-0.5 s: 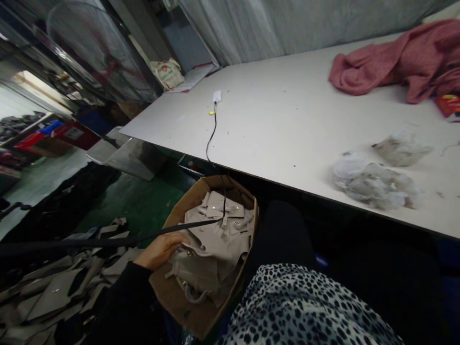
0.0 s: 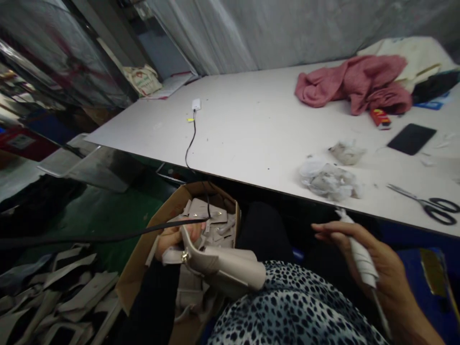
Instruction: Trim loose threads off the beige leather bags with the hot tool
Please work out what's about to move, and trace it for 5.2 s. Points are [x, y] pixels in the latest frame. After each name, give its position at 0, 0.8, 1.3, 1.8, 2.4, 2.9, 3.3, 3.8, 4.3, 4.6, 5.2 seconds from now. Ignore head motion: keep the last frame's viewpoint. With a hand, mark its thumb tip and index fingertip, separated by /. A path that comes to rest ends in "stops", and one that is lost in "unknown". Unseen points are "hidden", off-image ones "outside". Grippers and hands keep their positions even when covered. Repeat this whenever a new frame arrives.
white wrapped hot tool: [362, 257] [308, 234] [320, 231] [348, 244] [331, 241] [328, 222] [330, 218] [328, 217] [379, 209] [371, 202] [366, 198]
beige leather bag: [223, 266] [222, 234] [257, 273] [274, 272] [266, 264] [270, 252] [271, 250] [274, 247] [281, 237] stops
left hand: [189, 230]/[187, 244] [145, 232]/[162, 225] unknown
right hand: [332, 234]/[324, 230] [290, 229]/[294, 217] [300, 225]/[311, 224] [317, 230]/[328, 231] [309, 226]/[308, 227] [306, 209]/[313, 210] [308, 205]/[316, 207] [307, 203]/[316, 203] [359, 190]/[354, 184] [351, 185]/[350, 186] [347, 183]/[345, 185]

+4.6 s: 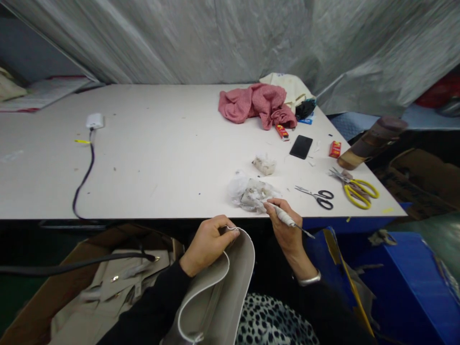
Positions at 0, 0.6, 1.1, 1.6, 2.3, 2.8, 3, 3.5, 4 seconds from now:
white wrapped hot tool: [284, 217] [280, 213] [289, 222] [276, 225] [280, 231] [287, 210] [279, 210] [275, 216] [265, 228]
beige leather bag: [216, 289] [215, 292] [216, 296] [219, 302] [212, 312] [191, 297] [186, 301] [199, 306] [204, 315]
left hand: [237, 231]/[236, 235] [237, 233]/[237, 237] [236, 236]/[237, 239] [239, 240]/[239, 241] [238, 253]/[236, 253] [217, 233]/[213, 238] [211, 226]/[208, 230] [212, 236]/[209, 239] [219, 243]/[217, 246]
right hand: [267, 205]/[268, 204] [265, 202]/[265, 203] [266, 208]/[265, 208] [253, 222]/[253, 228] [256, 231]/[255, 239] [269, 202]/[268, 202] [264, 202]/[263, 201] [258, 207]/[259, 203] [238, 230]/[238, 235]

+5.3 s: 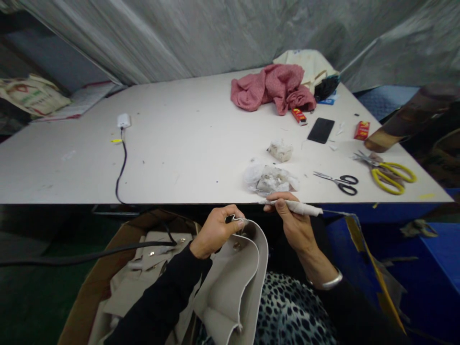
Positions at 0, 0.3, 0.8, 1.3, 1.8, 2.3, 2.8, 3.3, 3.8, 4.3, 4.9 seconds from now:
white wrapped hot tool: [303, 208] [310, 216] [320, 231] [254, 228] [255, 238] [257, 244] [273, 235] [268, 246] [257, 252] [252, 237] [311, 206]
beige leather bag: [232, 285] [224, 285] [221, 241] [218, 248] [219, 250] [221, 253] [223, 249] [217, 259] [207, 302] [207, 290] [203, 271]
left hand: [245, 224]/[243, 226] [234, 211]/[228, 216] [177, 233]/[172, 237] [183, 259]/[184, 266] [184, 260]/[182, 273] [184, 261]/[184, 272] [184, 262]/[183, 272] [175, 268]/[178, 282] [120, 316]/[147, 270] [228, 243]/[240, 227] [228, 205]/[222, 205]
right hand: [277, 199]/[268, 201] [290, 200]/[279, 198] [295, 210]/[294, 210] [242, 220]/[241, 211] [245, 230]/[249, 225] [249, 239]/[249, 231] [254, 232]/[267, 226] [249, 240]/[261, 233] [230, 250]/[244, 240] [232, 231]/[243, 228] [292, 192]/[287, 189]

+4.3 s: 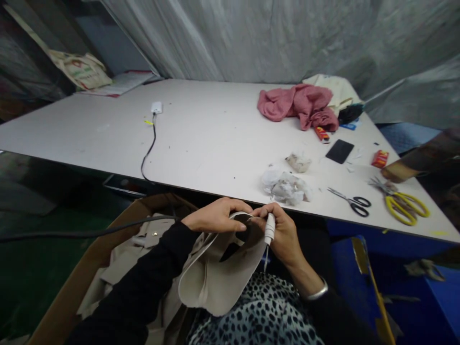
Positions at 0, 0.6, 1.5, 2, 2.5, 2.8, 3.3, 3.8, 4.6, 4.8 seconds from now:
white wrapped hot tool: [270, 228] [328, 213] [312, 200] [321, 209] [313, 211] [313, 207] [304, 200] [333, 204] [308, 199] [324, 201]
beige leather bag: [223, 265] [219, 249] [245, 257] [247, 264] [252, 270] [255, 271] [254, 272] [249, 261] [243, 263] [242, 262]
left hand: [246, 229]/[257, 218] [249, 197]/[242, 196] [268, 223]/[267, 223] [274, 225]/[269, 225] [280, 230]/[274, 231] [283, 231]/[276, 232] [276, 227]/[274, 230] [267, 221]/[262, 223] [263, 219]/[260, 220] [264, 218]/[259, 220]
right hand: [253, 219]/[262, 219] [311, 197]/[305, 194] [296, 190]/[296, 192] [296, 202]/[292, 209] [290, 209]/[287, 219] [290, 208]/[288, 220] [284, 201]/[282, 214] [316, 192]/[310, 196] [294, 191]/[293, 189] [305, 189]/[302, 191]

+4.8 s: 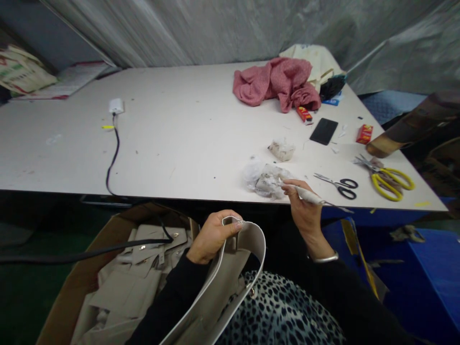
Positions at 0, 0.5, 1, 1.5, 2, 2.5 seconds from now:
white wrapped hot tool: [308, 196] [290, 208] [285, 209] [282, 226] [271, 235] [268, 252]
beige leather bag: [224, 281] [223, 285] [222, 286] [224, 288] [230, 298] [233, 326]
left hand: [245, 225]/[241, 226] [250, 228]/[244, 227] [250, 227]/[244, 227] [248, 224]/[243, 225] [244, 228]/[243, 231] [247, 237]/[245, 240]
right hand: [287, 185]/[284, 186] [265, 209]/[261, 218] [260, 211]/[258, 217] [257, 219]/[255, 227] [250, 230]/[252, 230] [244, 253]/[250, 244]

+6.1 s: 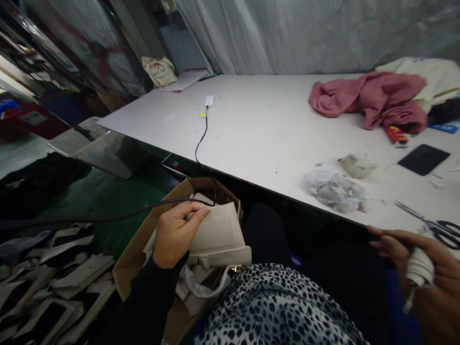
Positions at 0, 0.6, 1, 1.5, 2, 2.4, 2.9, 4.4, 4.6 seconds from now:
white wrapped hot tool: hidden [388, 252] [403, 242] [333, 220] [349, 227] [344, 237] [337, 243] [376, 208] [379, 200]
beige leather bag: [216, 240] [259, 251] [287, 236] [292, 254] [299, 260] [299, 263] [289, 273] [299, 237] [299, 237]
left hand: [203, 207]/[204, 208] [239, 219]/[239, 225] [241, 208]/[244, 228] [254, 195]/[245, 220] [255, 202]/[249, 227] [262, 210]/[252, 233] [286, 211]/[304, 202] [316, 206]/[310, 211] [315, 207]/[311, 210]

